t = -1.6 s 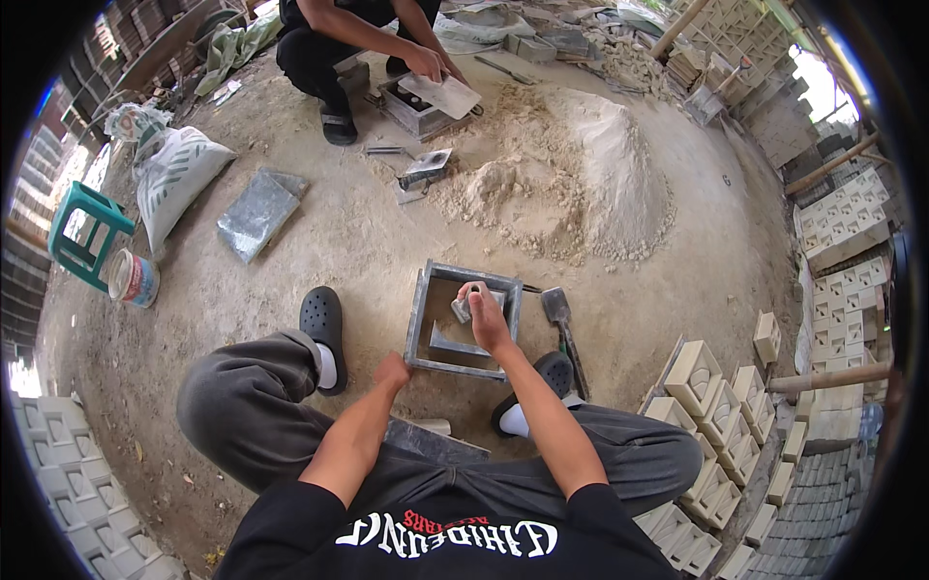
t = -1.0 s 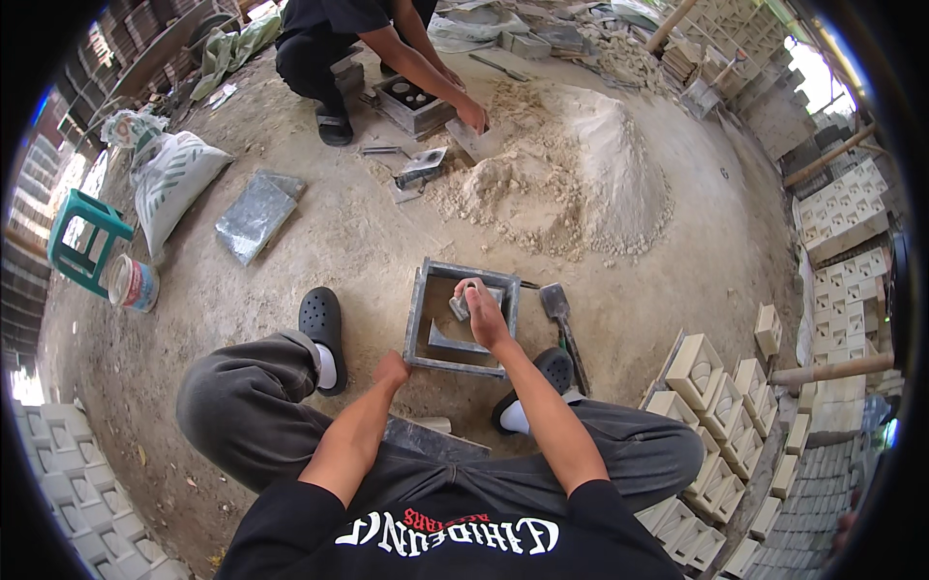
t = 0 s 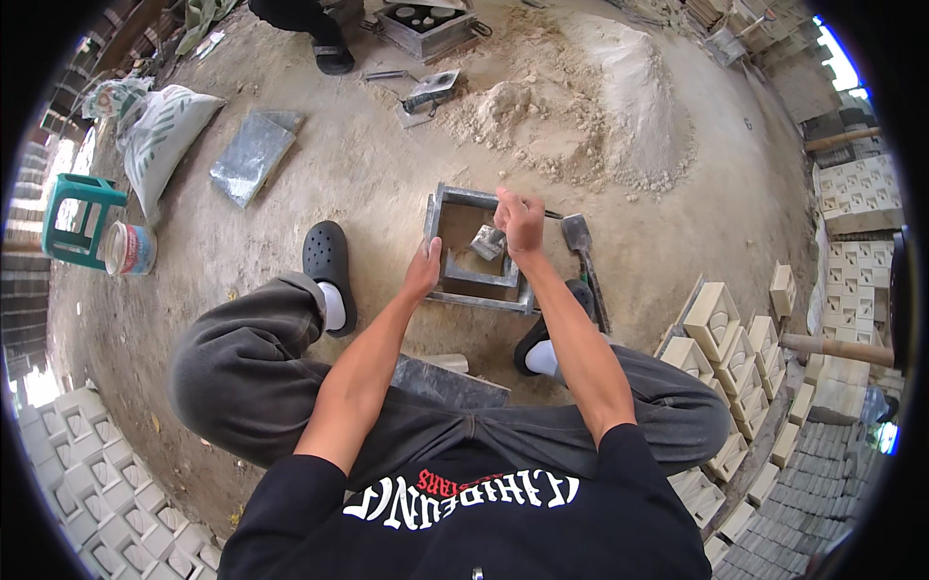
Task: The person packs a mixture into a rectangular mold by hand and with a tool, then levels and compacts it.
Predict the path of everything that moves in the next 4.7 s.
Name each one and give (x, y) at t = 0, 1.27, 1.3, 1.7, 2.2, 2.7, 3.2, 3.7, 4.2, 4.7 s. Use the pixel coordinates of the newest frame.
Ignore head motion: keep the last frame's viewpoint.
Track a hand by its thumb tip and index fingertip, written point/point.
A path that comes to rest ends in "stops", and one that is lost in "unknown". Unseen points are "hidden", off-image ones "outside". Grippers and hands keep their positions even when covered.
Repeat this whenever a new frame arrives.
short metal hammer with block head: (493, 238) (494, 234) (493, 233) (482, 237) (468, 239) (475, 249) (473, 248) (461, 234) (448, 233) (450, 225)
left hand: (436, 237)/(436, 237) (431, 244)/(431, 247) (431, 244)/(431, 247) (431, 243)/(430, 248) (431, 239)/(429, 243) (432, 241)/(430, 245) (430, 242)/(430, 245) (414, 241)/(424, 262) stops
right hand: (501, 189)/(512, 220) (509, 198)/(514, 229) (506, 197)/(512, 228) (492, 201)/(495, 232) (484, 215)/(486, 242) (490, 212)/(494, 243) (485, 220)/(488, 250) (466, 202)/(468, 232) (459, 191)/(463, 224) (465, 182)/(464, 214)

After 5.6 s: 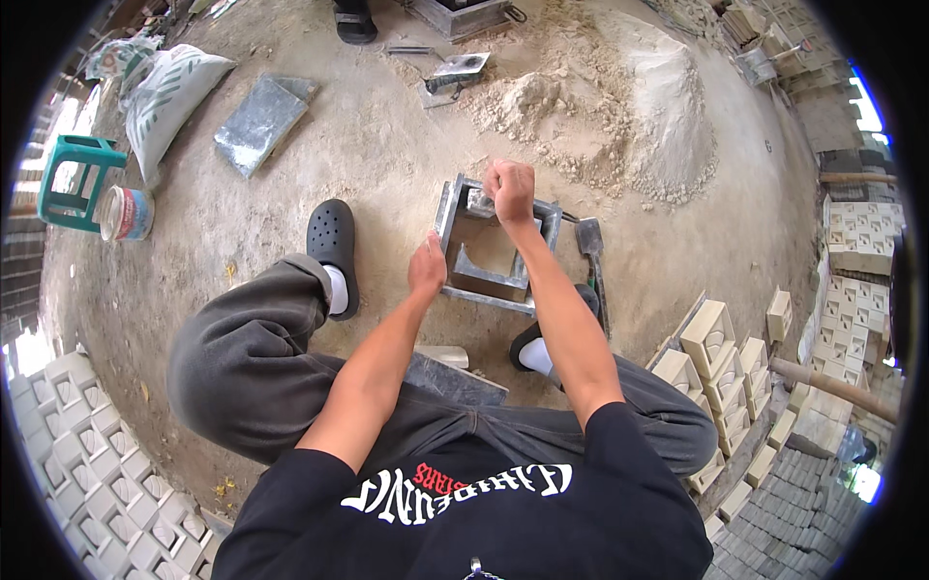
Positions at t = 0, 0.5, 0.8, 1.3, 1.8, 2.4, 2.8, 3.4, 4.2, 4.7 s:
short metal hammer with block head: (485, 197) (491, 200) (503, 202) (502, 203) (502, 216) (506, 226) (513, 235) (515, 241) (509, 227) (493, 227)
right hand: (498, 160)/(497, 191) (508, 158)/(509, 191) (527, 151)/(524, 186) (520, 160)/(521, 194) (529, 177)/(521, 211) (531, 188)/(531, 221) (533, 199)/(536, 233) (543, 216)/(535, 248) (531, 196)/(526, 226) (517, 194)/(513, 225)

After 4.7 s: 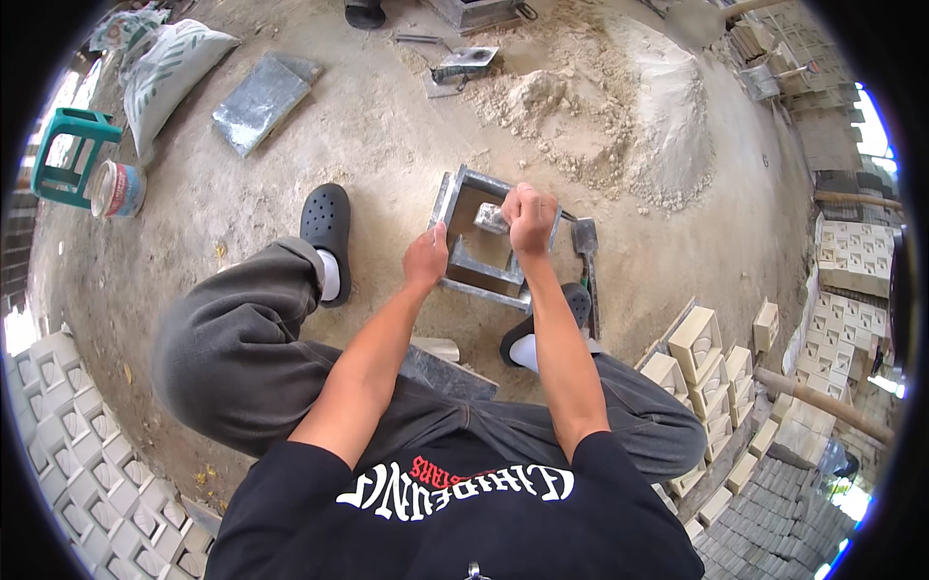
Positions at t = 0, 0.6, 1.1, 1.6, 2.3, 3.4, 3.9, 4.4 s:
short metal hammer with block head: (496, 217) (484, 200) (482, 203) (485, 225) (492, 243) (506, 238) (511, 243) (519, 221)
right hand: (522, 186)/(516, 217) (509, 161)/(501, 194) (508, 167)/(500, 201) (514, 194)/(507, 229) (521, 207)/(516, 241) (541, 202)/(535, 237) (536, 204)/(536, 238) (547, 185)/(547, 221)

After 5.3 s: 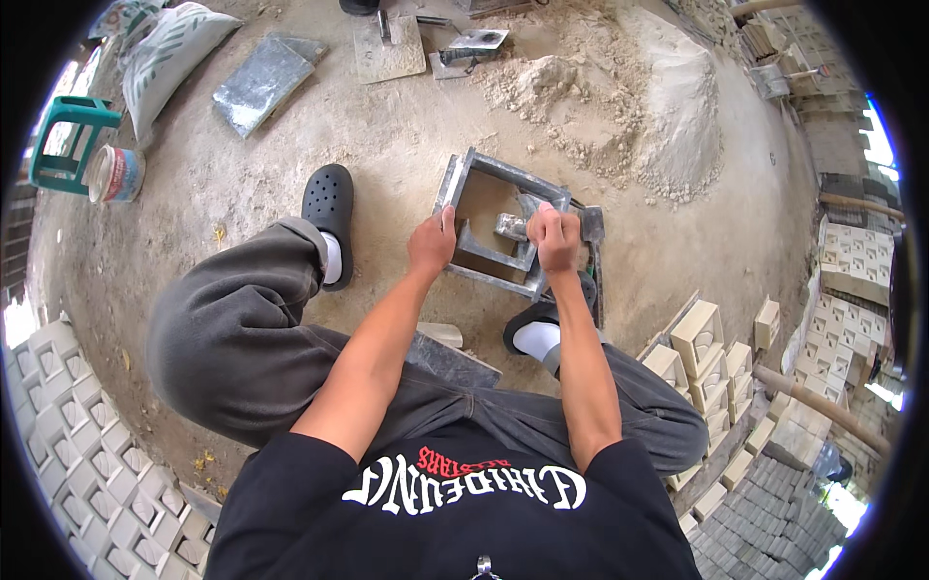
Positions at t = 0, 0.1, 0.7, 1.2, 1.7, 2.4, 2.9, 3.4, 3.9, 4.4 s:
short metal hammer with block head: (518, 228) (517, 237) (514, 231) (514, 212) (516, 201) (518, 201) (516, 215) (513, 231) (509, 236) (500, 226)
right hand: (547, 205)/(547, 240) (553, 213)/(546, 250) (552, 199)/(546, 237) (544, 174)/(543, 210) (554, 165)/(547, 202) (559, 164)/(546, 195) (550, 185)/(542, 219) (541, 201)/(538, 237) (537, 203)/(533, 240) (520, 197)/(516, 234)

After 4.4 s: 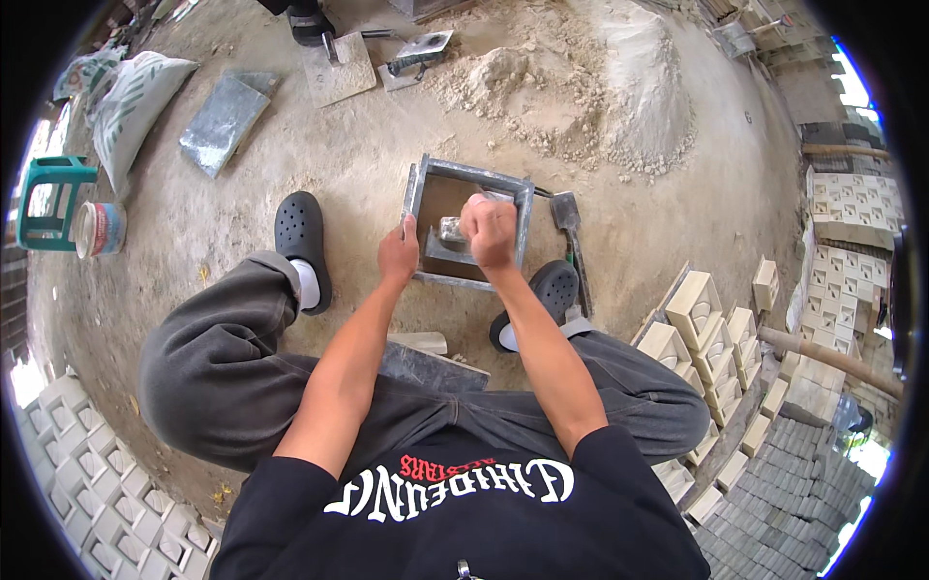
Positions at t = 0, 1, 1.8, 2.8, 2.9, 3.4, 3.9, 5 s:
short metal hammer with block head: (457, 229) (452, 216) (475, 239) (466, 198) (455, 192) (437, 183) (437, 190) (455, 217)
right hand: (472, 197)/(476, 235) (477, 174)/(474, 216) (506, 201)/(504, 239) (477, 151)/(473, 186) (467, 148)/(463, 181) (439, 141)/(443, 176) (445, 153)/(451, 190) (486, 176)/(481, 215)

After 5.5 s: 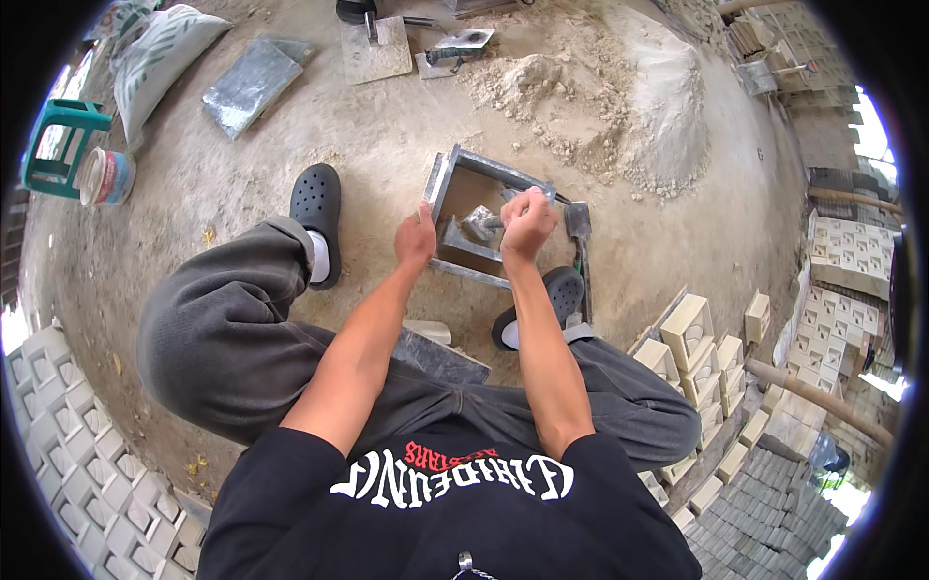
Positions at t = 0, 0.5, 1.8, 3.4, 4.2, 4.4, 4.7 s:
short metal hammer with block head: (489, 223) (482, 218) (584, 245) (580, 222) stops
green-handled knife: (578, 270) (578, 270) (578, 270) (572, 259) (598, 306) (629, 278) (565, 282)
right hand: (536, 193)/(519, 227) (527, 180)/(510, 213) (637, 224)/(627, 242) (568, 259)/(578, 268) (644, 257)/(627, 277) (701, 240)/(665, 259) (669, 298)/(613, 289)

